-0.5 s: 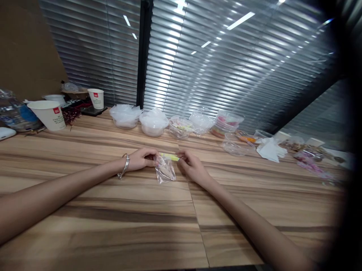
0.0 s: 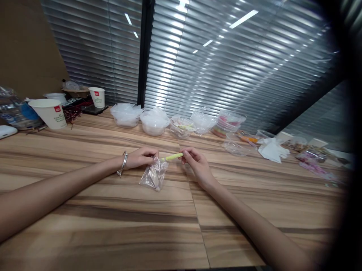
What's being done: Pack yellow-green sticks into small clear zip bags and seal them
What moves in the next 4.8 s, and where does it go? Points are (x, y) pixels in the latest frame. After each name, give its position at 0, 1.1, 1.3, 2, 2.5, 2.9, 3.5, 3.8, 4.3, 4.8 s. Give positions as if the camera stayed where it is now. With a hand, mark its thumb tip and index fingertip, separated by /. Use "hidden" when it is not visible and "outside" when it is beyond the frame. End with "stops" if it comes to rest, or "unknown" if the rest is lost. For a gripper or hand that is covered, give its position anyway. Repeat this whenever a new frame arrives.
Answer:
small clear zip bag with a pale stick inside: (155, 174) (160, 176) (157, 176) (157, 168) (159, 170) (159, 162) stops
left hand: (159, 162)/(153, 164) (161, 165)/(164, 164) (160, 164)/(163, 163) (162, 157)/(167, 150) (162, 180)/(171, 151) (163, 170)/(169, 146) (164, 166)/(170, 144) (165, 167)/(171, 146) stops
right hand: (185, 152)/(181, 152) (187, 151)/(184, 154) (185, 154)/(181, 156) (184, 153)/(180, 153) (183, 153)/(181, 153) (189, 153)/(187, 154) (189, 150)/(187, 152) (186, 151)/(183, 153) (182, 156)/(180, 154) (180, 156)/(179, 167)

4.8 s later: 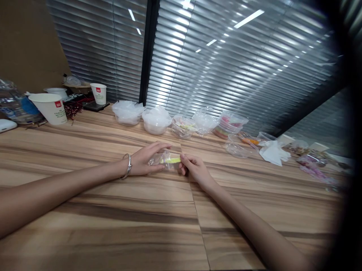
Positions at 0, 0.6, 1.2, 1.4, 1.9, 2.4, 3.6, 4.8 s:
small clear zip bag with a pale stick inside: (162, 160) (162, 160) (163, 160) (169, 150) (170, 150) (170, 150) (169, 152) (168, 157)
yellow-green stick: (173, 160) (167, 164) (165, 164) (173, 154) (173, 152) (174, 153) (171, 154) (171, 154)
left hand: (165, 167)/(173, 147) (164, 167)/(173, 149) (165, 167)/(173, 148) (164, 156)/(165, 136) (162, 152)/(161, 147) (164, 152)/(162, 149) (162, 154)/(165, 142) (163, 159)/(167, 148)
right hand: (182, 156)/(180, 167) (176, 162)/(175, 174) (174, 167)/(177, 173) (179, 160)/(182, 164) (179, 161)/(182, 164) (181, 159)/(181, 167) (180, 160)/(177, 169) (184, 156)/(184, 163)

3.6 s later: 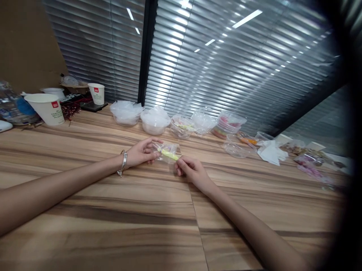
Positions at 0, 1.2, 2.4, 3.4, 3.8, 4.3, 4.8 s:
left hand: (161, 155)/(163, 143) (161, 160)/(166, 148) (162, 156)/(167, 145) (162, 154)/(164, 139) (162, 157)/(165, 143) (162, 155)/(165, 141) (162, 156)/(165, 154)
right hand: (179, 161)/(176, 170) (182, 156)/(183, 164) (179, 161)/(183, 170) (178, 162)/(178, 173) (177, 160)/(179, 170) (178, 161)/(174, 167) (174, 163)/(171, 174)

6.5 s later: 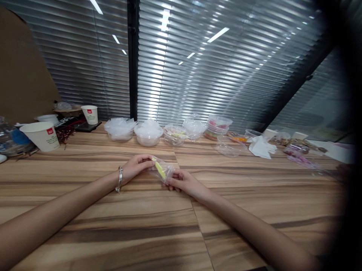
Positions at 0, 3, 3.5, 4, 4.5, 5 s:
small clear zip bag with a pale stick inside: (162, 172) (162, 183) (163, 183) (158, 171) (161, 178) (165, 181)
yellow-green stick: (161, 170) (162, 183) (163, 182) (161, 174) (160, 180) (165, 183)
left hand: (156, 163)/(160, 164) (162, 179)/(164, 169) (163, 179)/(164, 169) (161, 173)/(162, 161) (161, 175)/(160, 168) (161, 181)/(161, 175)

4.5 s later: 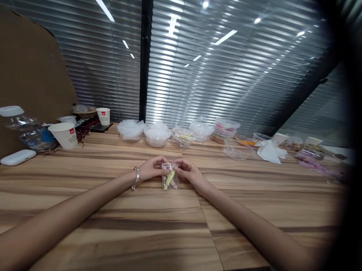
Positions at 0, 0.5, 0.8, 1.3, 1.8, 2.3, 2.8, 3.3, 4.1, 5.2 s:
small clear zip bag with a pale stick inside: (170, 177) (174, 180) (173, 186) (170, 186) (167, 183) (169, 173) (168, 172) (168, 175) (166, 173) (170, 177)
yellow-green stick: (170, 178) (174, 181) (172, 186) (170, 186) (166, 184) (169, 175) (167, 173) (166, 176) (165, 176) (171, 179)
left hand: (170, 174)/(169, 167) (170, 180)/(171, 174) (169, 182)/(169, 177) (169, 172)/(173, 169) (169, 170)/(172, 166) (171, 180)/(174, 165) (170, 178)/(175, 163) (171, 180)/(178, 166) (170, 170)/(174, 164) (170, 173)/(170, 165)
right hand: (176, 169)/(173, 164) (176, 170)/(174, 166) (178, 180)/(176, 175) (179, 179)/(177, 181) (176, 186)/(175, 181) (178, 177)/(178, 176) (176, 176)/(171, 168) (174, 180)/(168, 171) (175, 177)/(174, 172) (180, 168)/(178, 161)

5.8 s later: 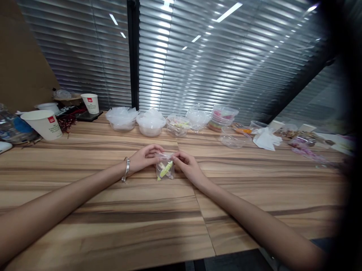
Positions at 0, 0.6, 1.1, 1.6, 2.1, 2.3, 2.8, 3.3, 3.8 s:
small clear zip bag with a pale stick inside: (165, 166) (166, 164) (166, 164) (166, 164) (164, 164) (161, 161) (158, 160) (163, 163) (166, 163)
yellow-green stick: (166, 170) (166, 167) (166, 166) (166, 167) (164, 166) (161, 163) (158, 162) (163, 166) (166, 166)
left hand: (163, 160)/(164, 152) (163, 156)/(160, 157) (163, 156)/(159, 157) (163, 156)/(159, 157) (161, 155)/(158, 156) (157, 151)/(155, 153) (155, 149)/(153, 152) (161, 154)/(157, 155) (163, 155)/(159, 157)
right hand: (174, 157)/(172, 161) (176, 155)/(173, 157) (176, 155)/(173, 157) (175, 155)/(173, 157) (175, 155)/(171, 156) (178, 152)/(173, 153) (178, 153)/(175, 153) (174, 156)/(170, 157) (174, 156)/(172, 157)

